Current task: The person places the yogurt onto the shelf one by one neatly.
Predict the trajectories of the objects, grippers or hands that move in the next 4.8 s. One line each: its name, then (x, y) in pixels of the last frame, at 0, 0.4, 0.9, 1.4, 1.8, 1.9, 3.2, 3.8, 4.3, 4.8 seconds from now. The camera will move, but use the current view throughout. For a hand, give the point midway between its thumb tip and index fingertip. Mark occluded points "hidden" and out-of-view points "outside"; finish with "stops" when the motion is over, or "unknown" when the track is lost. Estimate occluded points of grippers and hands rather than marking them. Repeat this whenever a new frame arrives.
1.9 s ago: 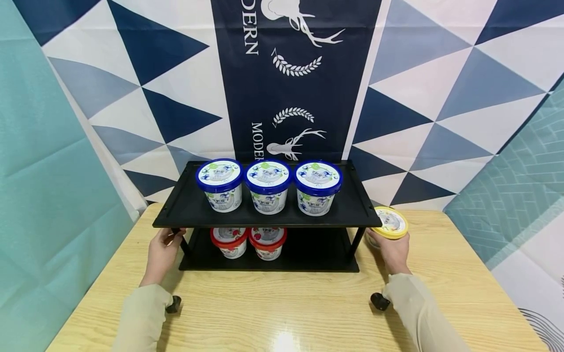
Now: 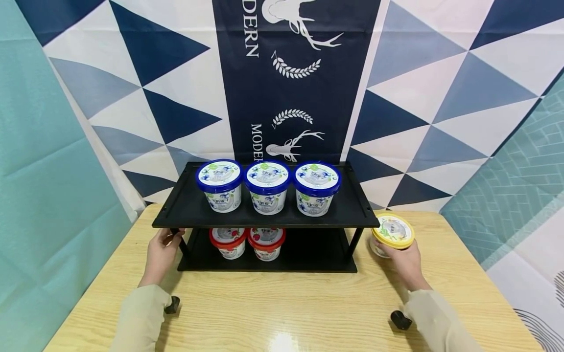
yellow-lidded yogurt cup: (391, 236) (393, 237) (394, 240) (390, 244) (388, 246) (387, 247) (369, 253) (361, 252) (357, 252) (351, 252)
right hand: (398, 234) (401, 238) (402, 240) (398, 245) (394, 246) (394, 248) (377, 254) (368, 252) (364, 254) (358, 253)

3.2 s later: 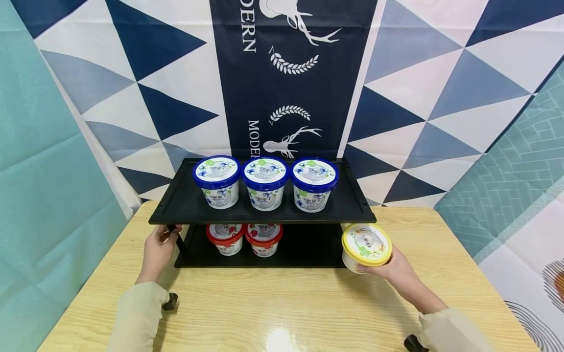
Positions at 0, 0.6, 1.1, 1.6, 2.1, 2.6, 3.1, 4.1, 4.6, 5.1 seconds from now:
yellow-lidded yogurt cup: (366, 248) (358, 247) (353, 248) (348, 248) (343, 247) (339, 245) (335, 245) (327, 242) stops
right hand: (373, 249) (365, 247) (361, 249) (355, 249) (349, 247) (347, 245) (341, 244) (333, 240) (331, 239) (329, 237)

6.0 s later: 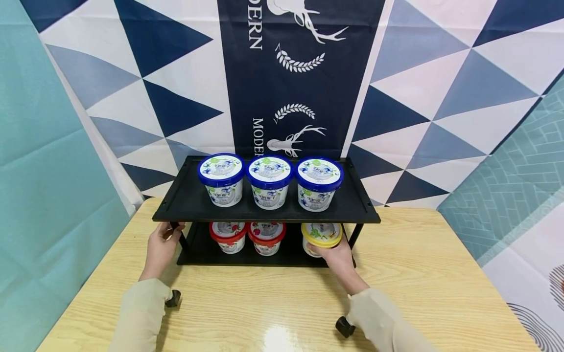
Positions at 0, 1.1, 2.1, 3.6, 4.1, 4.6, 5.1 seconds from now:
yellow-lidded yogurt cup: (322, 239) (317, 239) (313, 239) (308, 239) stops
right hand: (328, 234) (324, 236) (320, 234) (316, 235) stops

